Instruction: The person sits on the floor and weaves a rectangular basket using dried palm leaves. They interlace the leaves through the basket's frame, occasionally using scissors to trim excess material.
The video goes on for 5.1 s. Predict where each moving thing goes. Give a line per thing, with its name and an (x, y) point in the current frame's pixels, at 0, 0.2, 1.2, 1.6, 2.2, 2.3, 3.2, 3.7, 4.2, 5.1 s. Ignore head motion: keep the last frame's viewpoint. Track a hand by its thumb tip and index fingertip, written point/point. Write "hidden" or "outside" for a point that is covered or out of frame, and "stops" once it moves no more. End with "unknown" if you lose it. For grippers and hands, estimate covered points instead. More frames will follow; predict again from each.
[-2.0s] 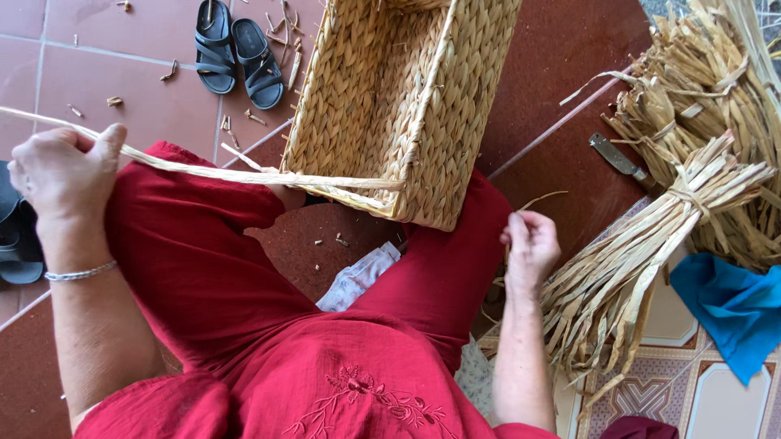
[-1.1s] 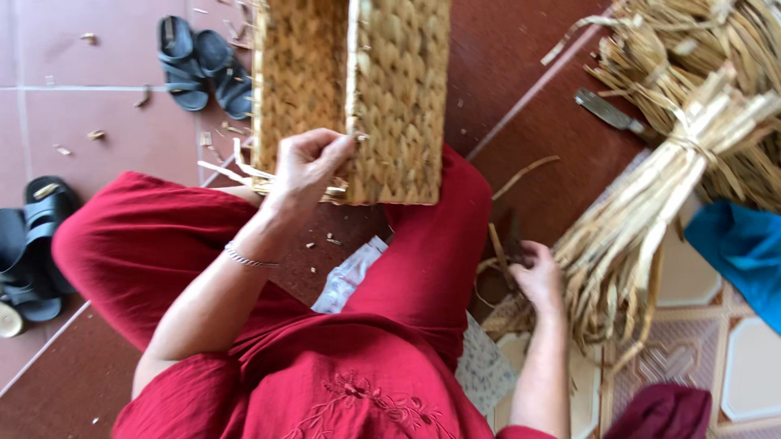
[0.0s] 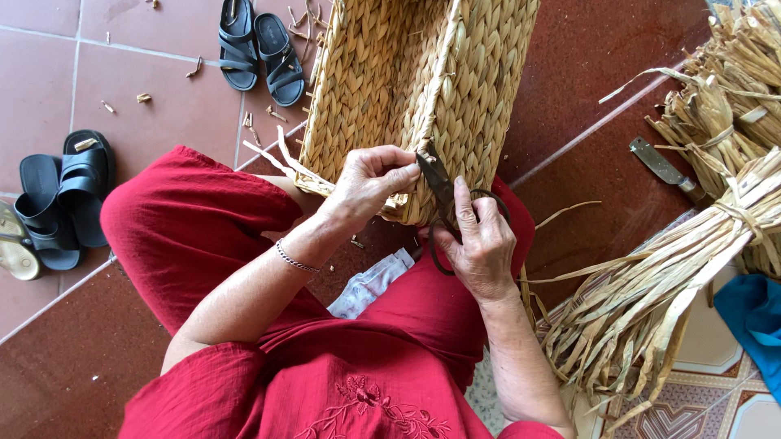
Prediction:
rectangular woven basket: (415, 98) (414, 98) (420, 86) (419, 86) (419, 74) (418, 71) (410, 99) (410, 88) (408, 77) (406, 77)
dark metal scissors: (447, 201) (442, 202) (474, 132) (479, 119) (569, 149) (576, 172) (561, 224) (552, 256) stops
long dried palm leaf strip: (305, 178) (305, 178) (305, 178) (305, 178) (305, 178) (305, 178) (250, 149) (192, 133) (248, 132) (300, 50)
left hand: (415, 170)/(423, 166) (415, 171)/(422, 165) (439, 97)/(450, 84) (439, 101)/(449, 81) (438, 83)/(435, 69) (443, 73)/(440, 68) (145, 150)/(149, 162) (11, 123)/(57, 118) (383, 181)/(383, 174) (424, 181)/(419, 177)
right hand: (422, 229)/(459, 178) (420, 229)/(457, 181) (452, 164)/(492, 114) (463, 150)/(490, 92) (556, 154)/(566, 140) (562, 178)/(584, 162) (488, 217)/(490, 205) (426, 193)/(438, 189) (427, 191)/(440, 188) (426, 194)/(433, 184)

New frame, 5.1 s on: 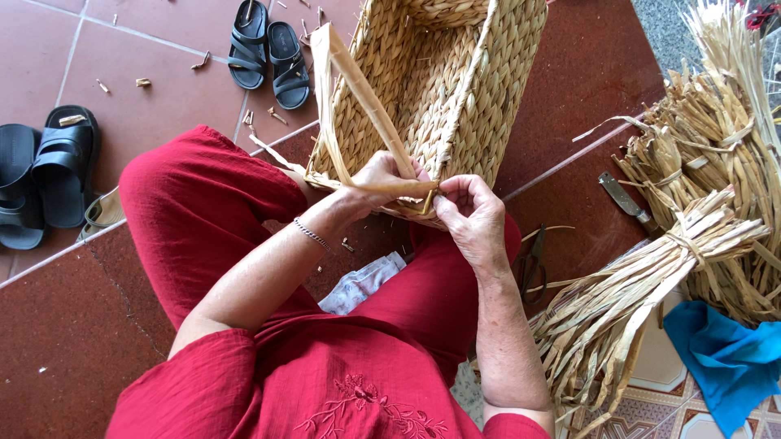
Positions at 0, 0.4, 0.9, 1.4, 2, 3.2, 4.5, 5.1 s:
long dried palm leaf strip: (323, 61) (302, 75) (459, 215) (532, 300) (461, 241) (427, 287) (228, 102) (226, 117)
left hand: (433, 187)/(427, 184) (424, 186)/(427, 169) (413, 179)/(417, 174) (421, 197)/(426, 185) (434, 204)/(425, 179) (426, 202)/(435, 177) (89, 13)/(102, 13) (190, 66)/(216, 77)
right hand: (435, 197)/(442, 190) (440, 199)/(443, 194) (580, 297)/(578, 300) (623, 399)/(635, 396) (467, 240)/(461, 244) (454, 296)/(439, 299) (437, 200)/(448, 196) (437, 201)/(448, 198)

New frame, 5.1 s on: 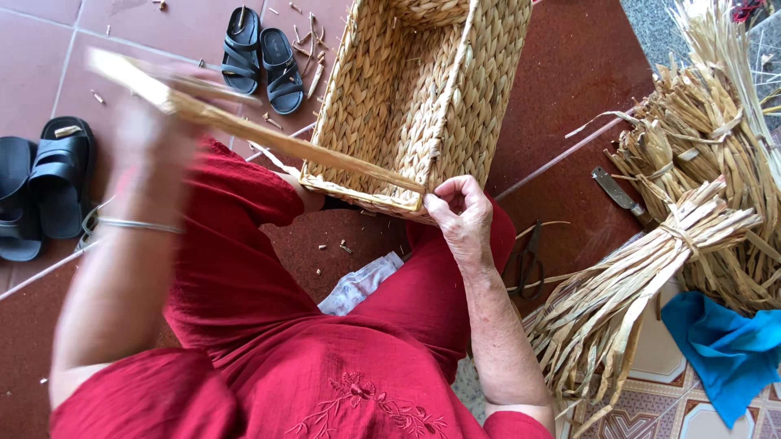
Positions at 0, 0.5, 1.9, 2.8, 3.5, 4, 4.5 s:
long dried palm leaf strip: (214, 117) (316, 111) (330, 115) (490, 261) (512, 300) (442, 224) (474, 260)
left hand: (175, 68)/(202, 78) (406, 185)/(409, 178) (414, 194)/(419, 185) (419, 196)/(421, 169) (418, 199)/(418, 194) (420, 214)/(415, 186) (415, 216)/(417, 203)
right hand: (428, 196)/(438, 193) (428, 197)/(437, 194) (438, 199)/(442, 201) (574, 344)/(572, 354) (597, 379)/(600, 379) (455, 234)/(446, 240) (460, 249)/(468, 263)

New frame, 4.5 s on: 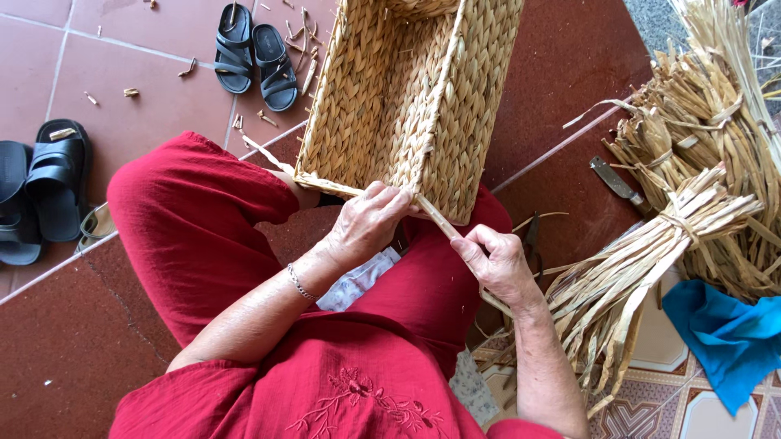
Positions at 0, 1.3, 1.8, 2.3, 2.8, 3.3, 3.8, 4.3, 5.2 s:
rectangular woven basket: (409, 98) (408, 99) (410, 99) (407, 94) (407, 97) (407, 85) (400, 69) (399, 73) (402, 78)
long dried palm leaf strip: (470, 254) (194, 152) (190, 153) (234, 162) (249, 149) (241, 149) (262, 126) (255, 126) (249, 143)
left hand: (409, 211)/(410, 198) (36, 111)/(42, 110) outside/(43, 94) (396, 179)/(387, 169) (414, 185)/(411, 181) (411, 183)/(408, 174) (415, 181)/(416, 175) (413, 189)/(412, 181) (418, 193)/(416, 186)
right hand: (455, 243)/(463, 257) (424, 197)/(436, 193) (425, 193)/(434, 193) (427, 193)/(434, 193) (426, 194)/(434, 192) (427, 192)/(435, 192) (428, 185)/(434, 184) (428, 190)/(435, 188) (423, 200)/(425, 192)

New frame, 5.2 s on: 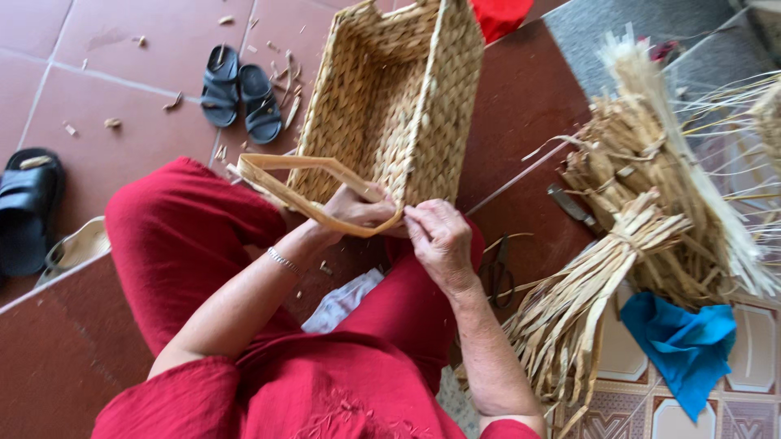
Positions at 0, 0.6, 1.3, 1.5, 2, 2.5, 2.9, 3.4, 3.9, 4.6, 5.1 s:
long dried palm leaf strip: (250, 166) (275, 146) (283, 125) (278, 131) (265, 140) (240, 180) (242, 178) (270, 141) (259, 159) (250, 164) (461, 251)
left hand: (403, 210)/(400, 205) (402, 205)/(402, 204) (406, 210)/(403, 208) (409, 213)/(406, 212) (396, 209)/(402, 210) (394, 211)/(394, 206) (396, 207)/(397, 199) (402, 209)/(400, 207) (407, 212)/(404, 208) (391, 205)/(395, 202) (386, 225)/(393, 210)
right hand: (407, 217)/(410, 209) (412, 208)/(414, 204) (410, 214)/(409, 207) (410, 216)/(409, 209) (411, 216)/(411, 208) (408, 212)/(416, 210) (407, 213)/(414, 210) (406, 212)/(415, 210) (408, 215)/(413, 210) (414, 219)/(416, 218) (570, 317)/(574, 315)

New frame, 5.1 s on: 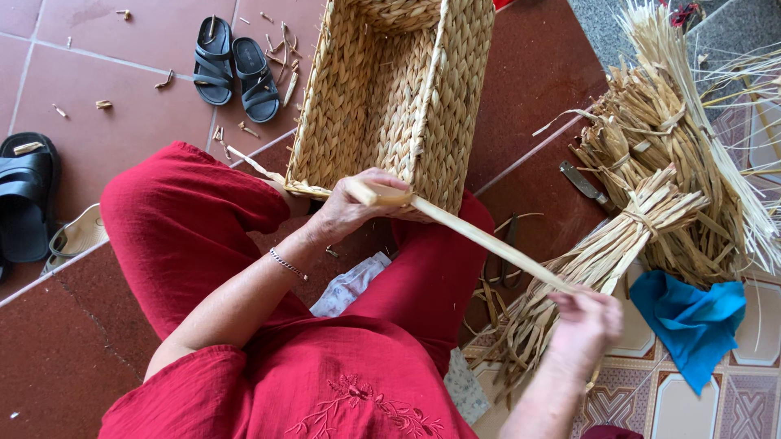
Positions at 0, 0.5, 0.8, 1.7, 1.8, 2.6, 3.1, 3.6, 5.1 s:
rectangular woven basket: (390, 98) (391, 102) (392, 107) (387, 91) (383, 84) (372, 129) (379, 136) (385, 132) (387, 134)
long dried palm leaf strip: (470, 232) (505, 282) (465, 277) (432, 277) (438, 270) (438, 270) (504, 219) (534, 195) (384, 36)
left hand: (393, 208)/(401, 192) (399, 212)/(397, 202) (401, 208)/(399, 202) (391, 204)/(389, 176) (373, 205)/(366, 178) (422, 194)/(421, 190) (428, 173)/(437, 158) (482, 195)/(500, 132) outside
right hand: (581, 298)/(586, 297) (609, 360)/(611, 360) (505, 269)/(506, 260) (440, 267)/(444, 262) (448, 235)/(462, 212) (479, 160)/(477, 145) (522, 178)/(508, 185) (493, 188)/(496, 182) (500, 134)/(496, 128)

